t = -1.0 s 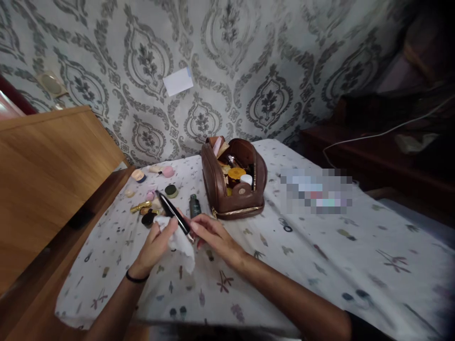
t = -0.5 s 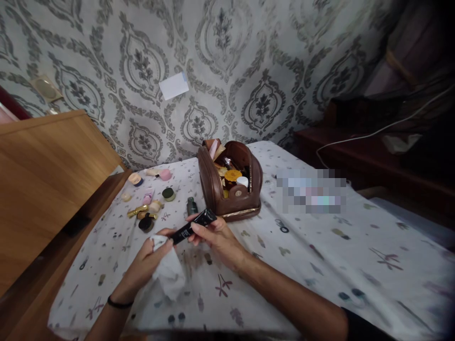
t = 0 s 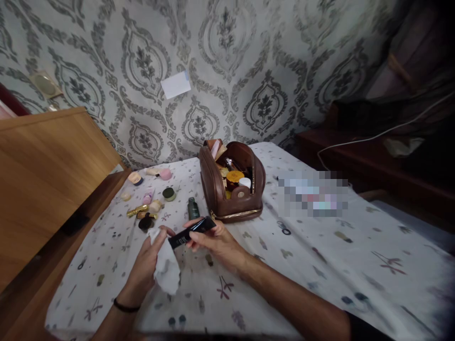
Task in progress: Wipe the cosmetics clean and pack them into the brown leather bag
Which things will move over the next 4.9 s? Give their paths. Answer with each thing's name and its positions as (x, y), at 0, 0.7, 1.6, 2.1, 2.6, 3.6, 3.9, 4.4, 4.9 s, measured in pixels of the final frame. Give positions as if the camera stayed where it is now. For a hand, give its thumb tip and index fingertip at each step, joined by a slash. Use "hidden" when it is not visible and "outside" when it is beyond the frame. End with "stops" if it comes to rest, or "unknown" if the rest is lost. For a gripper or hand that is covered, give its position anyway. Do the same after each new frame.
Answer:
black cosmetic tube: (191, 232) (193, 226) (194, 222) stops
white wipe: (166, 265) (166, 257) (176, 255) (181, 254) (168, 242) (152, 233) stops
right hand: (190, 233)/(185, 227) (192, 227)/(187, 220) (196, 222)/(191, 214) (195, 223)/(191, 214) (199, 216)/(196, 210) stops

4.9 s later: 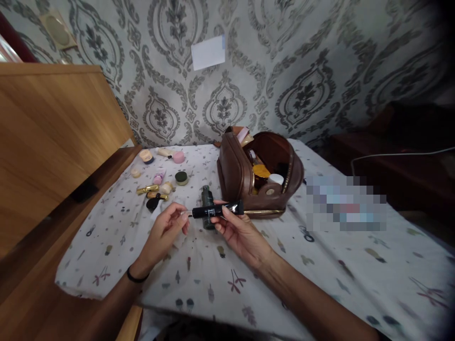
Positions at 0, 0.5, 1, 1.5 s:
black cosmetic tube: (216, 210) (215, 212) (235, 233) (252, 101)
left hand: (189, 212)/(188, 217) (188, 207)/(188, 204) (236, 224)/(231, 237) (250, 41)/(227, 65)
right hand: (222, 208)/(216, 202) (219, 210)/(212, 205) (215, 242)/(205, 236) (263, 197)/(233, 204)

